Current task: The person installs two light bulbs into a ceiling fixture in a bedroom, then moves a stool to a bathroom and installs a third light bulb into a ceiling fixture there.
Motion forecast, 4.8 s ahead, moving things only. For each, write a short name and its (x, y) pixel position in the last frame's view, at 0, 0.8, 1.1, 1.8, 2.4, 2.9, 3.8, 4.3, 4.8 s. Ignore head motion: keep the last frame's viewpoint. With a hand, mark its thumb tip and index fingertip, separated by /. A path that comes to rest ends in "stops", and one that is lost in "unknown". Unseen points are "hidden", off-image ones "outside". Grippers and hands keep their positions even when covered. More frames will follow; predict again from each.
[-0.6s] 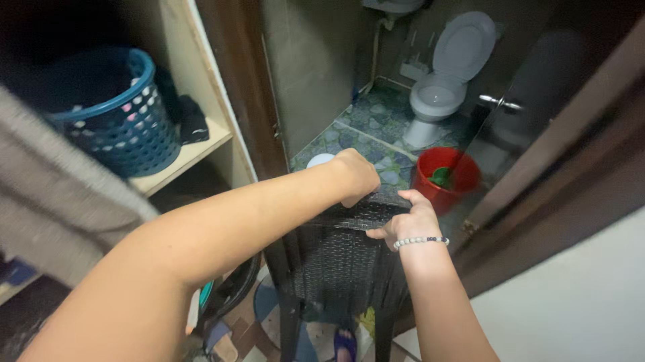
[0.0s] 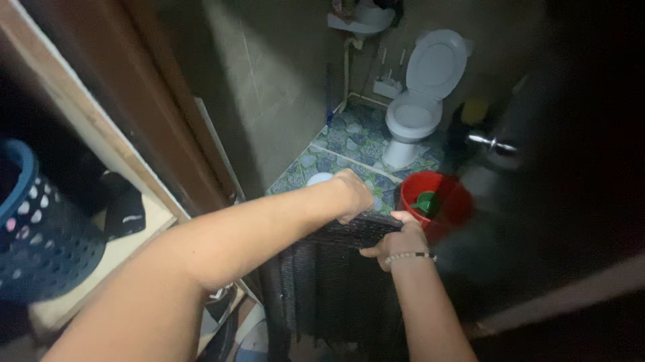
black plastic chair: (335, 269) (332, 198) (341, 193) (373, 210) (382, 202) (381, 194) (383, 189) (385, 188) (375, 139)
white light bulb: (324, 182) (335, 169) (353, 169) (352, 142) (356, 108) (368, 78) (361, 79) (366, 72) (387, 69)
left hand: (338, 219)/(356, 214) (359, 185)/(360, 181) (374, 181)/(376, 177) (365, 122)/(358, 113) (373, 90)/(369, 78) (387, 63)/(386, 51) (379, 64)/(380, 52) (384, 56)/(384, 44) (406, 54)/(405, 40)
right hand: (396, 211)/(382, 226) (391, 180)/(382, 184) (413, 181)/(399, 185) (414, 207)/(448, 213) (427, 209)/(456, 205) (430, 202)/(462, 198) (432, 198)/(462, 192) (432, 197)/(462, 196) (407, 106)/(419, 96)

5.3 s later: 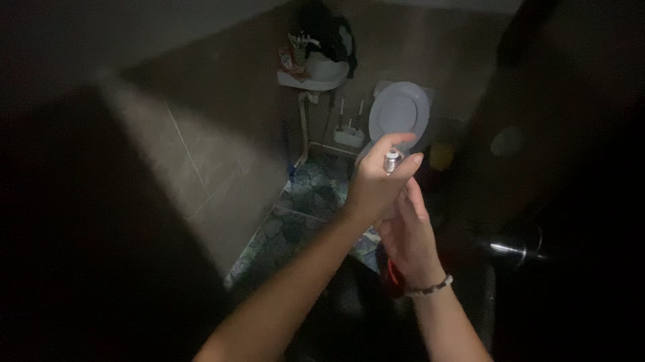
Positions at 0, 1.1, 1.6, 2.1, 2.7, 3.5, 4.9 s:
white light bulb: (391, 185) outside outside outside outside outside outside
left hand: (418, 156)/(410, 137) outside outside outside outside outside outside
right hand: (403, 187)/(391, 164) outside outside outside outside outside outside

